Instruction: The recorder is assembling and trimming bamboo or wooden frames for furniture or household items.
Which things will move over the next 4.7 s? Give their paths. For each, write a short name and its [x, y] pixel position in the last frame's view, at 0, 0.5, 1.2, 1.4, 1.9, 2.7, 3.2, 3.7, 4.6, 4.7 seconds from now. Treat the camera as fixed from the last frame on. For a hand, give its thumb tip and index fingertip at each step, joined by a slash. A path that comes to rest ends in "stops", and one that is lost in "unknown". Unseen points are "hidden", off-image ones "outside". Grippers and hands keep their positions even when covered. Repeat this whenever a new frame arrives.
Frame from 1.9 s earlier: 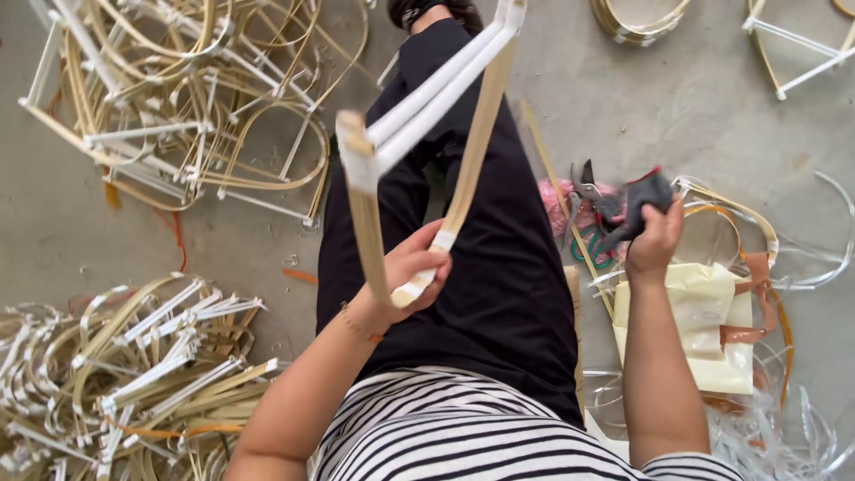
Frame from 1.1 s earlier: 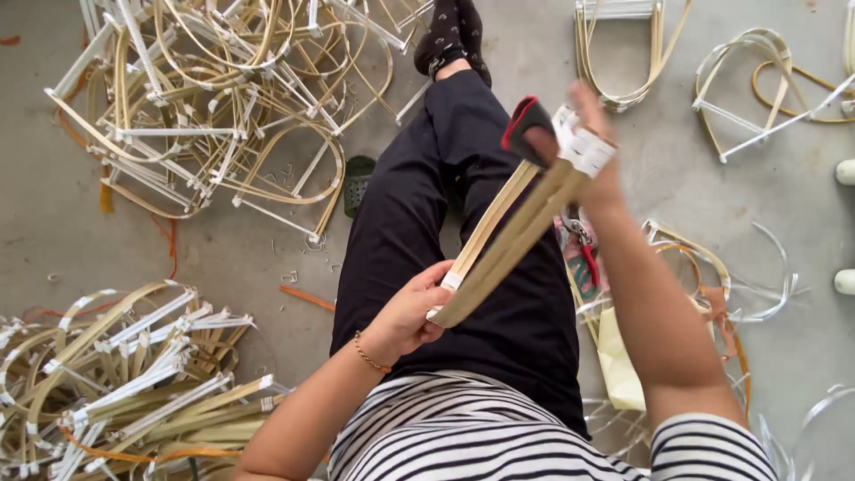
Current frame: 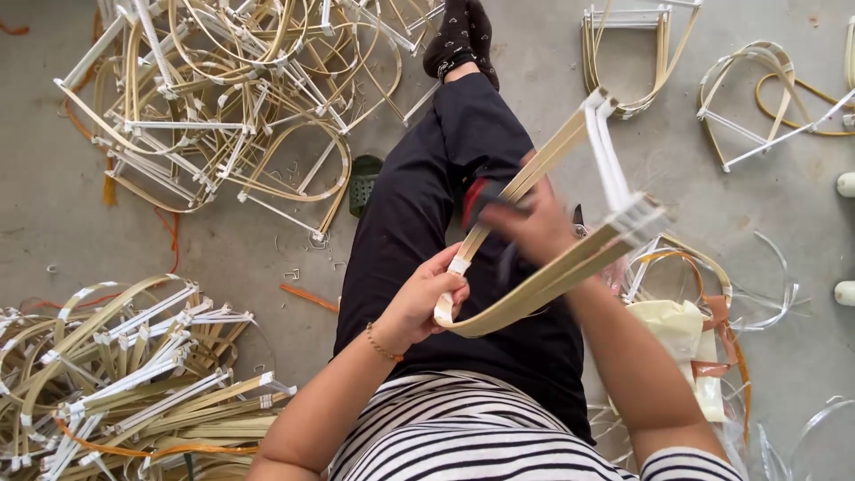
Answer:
U-shaped bamboo frame with white crossbar: [554, 220] [523, 218] [510, 202] [507, 199] [476, 239] [254, 3] hidden hidden hidden hidden
U-shaped bamboo frame with white crossbar: [633, 56] [633, 56] [633, 56] [633, 56] [633, 56] [633, 56] [633, 56] outside [622, 53] [625, 47]
U-shaped bamboo frame with white crossbar: [625, 60] [625, 60] [625, 60] [625, 60] [625, 60] [625, 60] [625, 60] [617, 76] [563, 141] [563, 141]
U-shaped bamboo frame with white crossbar: [625, 63] [625, 63] [625, 63] [625, 63] [625, 63] [625, 63] [625, 63] [613, 81] [556, 146] [556, 146]
gray work glove with red cuff: [492, 214] [546, 124] [507, 154] [466, 233] [467, 198] [622, 225] [583, 221] stops
left hand: [462, 283]/[476, 249] [461, 291]/[481, 259] [464, 284]/[481, 259] [458, 276]/[469, 253] [453, 270]/[462, 244] [316, 156]/[278, 128] [436, 218]/[423, 180] [434, 212]/[422, 178] [424, 210]/[410, 180] [424, 210]/[410, 180]
right hand: [489, 210]/[517, 163] [524, 171]/[542, 150] [500, 190]/[504, 185] [479, 224]/[486, 208] [477, 210]/[482, 202] [603, 236]/[612, 231] [595, 154]/[611, 141] [555, 188]/[556, 184] [575, 176]/[582, 186] [566, 175]/[569, 186]

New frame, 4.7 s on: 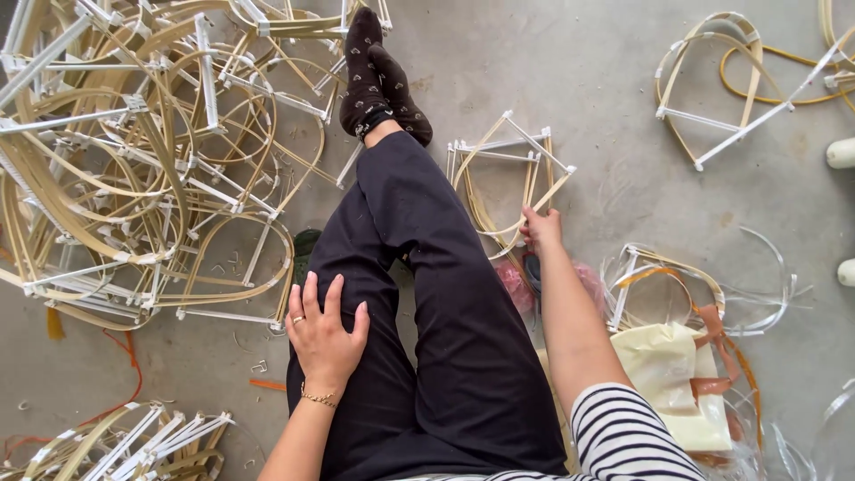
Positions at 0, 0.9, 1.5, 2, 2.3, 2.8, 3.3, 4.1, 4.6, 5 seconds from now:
U-shaped bamboo frame with white crossbar: [512, 174] [394, 445] outside outside outside outside [574, 347] [539, 285] [562, 356] [481, 261]
gray work glove with red cuff: [532, 273] [532, 273] [532, 273] [532, 273] [532, 273] [532, 273] [528, 299] [521, 356] [513, 292] [502, 340]
left hand: [360, 306]/[337, 278] [375, 317]/[389, 306] [340, 322]/[346, 292] [328, 344]/[339, 333] outside/[401, 436] outside/[458, 439] [482, 373]/[493, 348] [486, 346]/[492, 323] [480, 370]/[493, 347] [414, 307]/[409, 278]
right hand: [525, 203]/[532, 210] [515, 436]/[521, 417] [498, 446]/[493, 426] [494, 434]/[493, 408] [508, 360]/[499, 342] [502, 359]/[490, 337] [575, 274]/[565, 253] [514, 295]/[526, 254] [513, 280]/[549, 241] [514, 340]/[500, 336]

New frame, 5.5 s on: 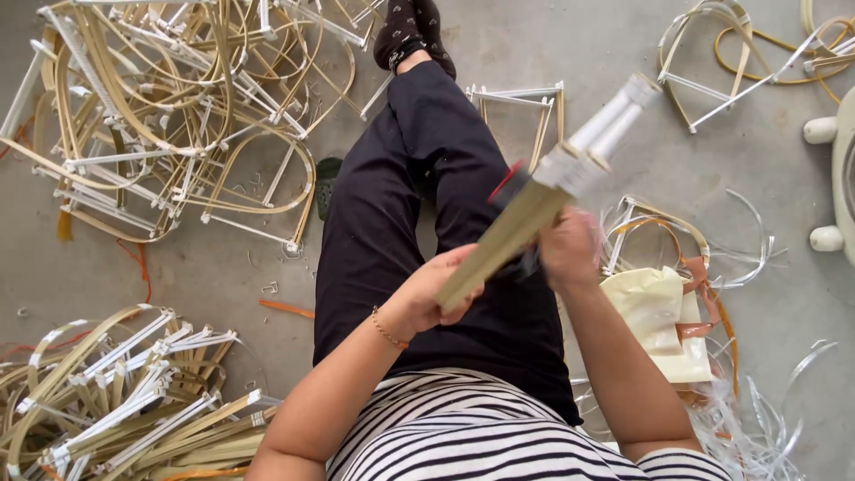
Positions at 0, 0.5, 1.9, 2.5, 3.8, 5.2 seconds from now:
U-shaped bamboo frame with white crossbar: [518, 127] [518, 127] [563, 102] [437, 202] [400, 293] [379, 338]
gray work glove with red cuff: [514, 214] [542, 166] [555, 245] [555, 245] [555, 245] hidden
left hand: [476, 274]/[498, 250] [469, 282]/[487, 257] [401, 214]/[386, 189] [402, 218]/[415, 203] [390, 196]/[404, 206] [414, 235]/[427, 248]
right hand: [533, 213]/[533, 211] [528, 179]/[559, 144] [572, 164]/[573, 168] [515, 293]/[518, 284] [517, 307]/[510, 295] [561, 250]/[572, 230]

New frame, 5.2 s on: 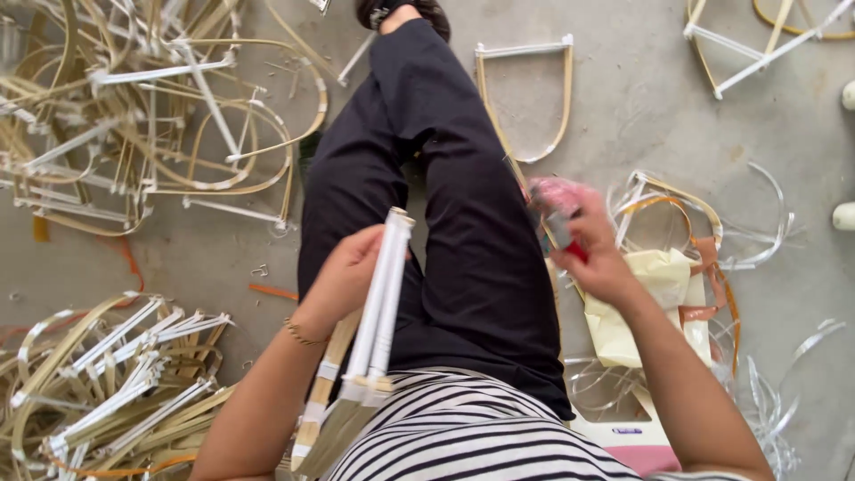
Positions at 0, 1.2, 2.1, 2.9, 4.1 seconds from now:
U-shaped bamboo frame with white crossbar: [358, 341] [395, 395] [406, 394] [383, 354] [397, 250]
pruning shears with red handle: [561, 230] [545, 267] [501, 292] [518, 235] [504, 259]
left hand: [392, 235]/[408, 248] [420, 276]/[432, 264] [423, 274]/[436, 272] [386, 243]/[397, 243] [356, 169]/[372, 165]
right hand: [561, 246]/[574, 223] [511, 334]/[513, 318] [512, 354]/[482, 272] [496, 294]/[490, 261] [521, 296]/[516, 248]

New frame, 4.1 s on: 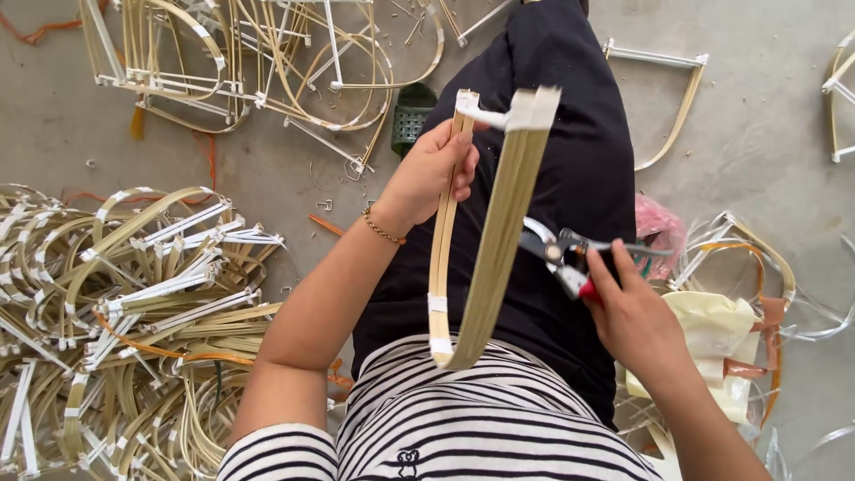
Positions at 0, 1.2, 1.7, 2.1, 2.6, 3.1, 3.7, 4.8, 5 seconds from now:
U-shaped bamboo frame with white crossbar: [484, 220] [576, 149] [666, 185] [645, 215] [706, 170] [659, 190] [649, 245] hidden hidden
U-shaped bamboo frame with white crossbar: [652, 104] [652, 104] [652, 104] [652, 104] [652, 104] [652, 104] [652, 104] [652, 104] [639, 125]
gray work glove with red cuff: hidden [592, 255] [612, 195] [561, 210] [601, 229] [602, 230] [662, 199] [611, 248] [611, 248]
pruning shears with red handle: [572, 261] [554, 295] stops
left hand: [469, 132]/[482, 134] [530, 192]/[537, 178] [574, 228]/[589, 211] [541, 261]/[562, 239] [528, 255]/[559, 205] [541, 243]/[564, 218] [531, 270]/[549, 248] [465, 176]/[466, 164] [475, 176]/[476, 165]
right hand: [589, 296]/[597, 248] [595, 254]/[607, 255] [640, 209]/[681, 162] [622, 188]/[626, 157] [617, 215]/[607, 214] [612, 225]/[617, 210] [646, 164]/[662, 161] [600, 225]/[602, 220] [609, 207]/[610, 201]

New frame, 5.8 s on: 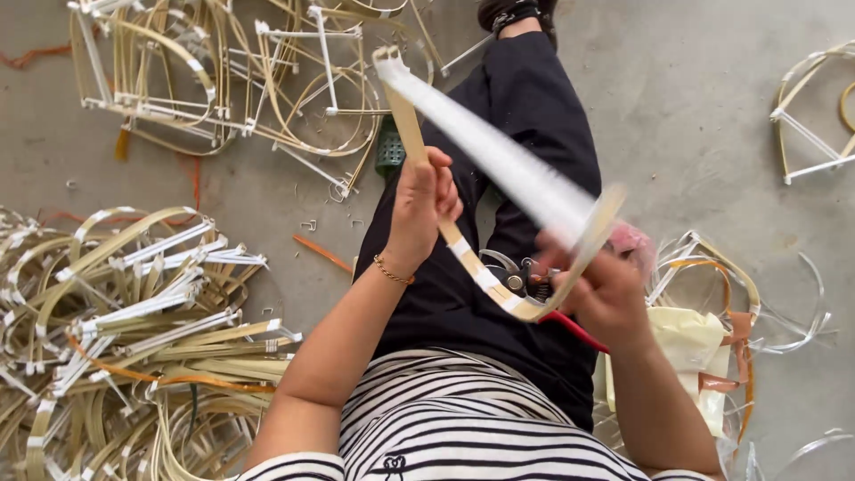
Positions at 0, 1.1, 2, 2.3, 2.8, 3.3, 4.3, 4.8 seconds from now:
U-shaped bamboo frame with white crossbar: [494, 194] [618, 269] [515, 224] [490, 239] [482, 231] [469, 275] [490, 235] [461, 246]
left hand: [416, 167]/[443, 173] [476, 241]/[484, 204] [425, 150]/[400, 104] [413, 153]/[414, 137] [404, 140]/[406, 108] [488, 307]/[503, 283] [521, 331]/[513, 307] [514, 329]/[497, 320]
right hand: [569, 282]/[560, 247] [597, 251]/[598, 216] [524, 297]/[543, 249] [518, 318]/[545, 259] [511, 318]/[527, 269] [511, 279]/[524, 305] [541, 339]/[551, 372] [528, 337]/[544, 366]

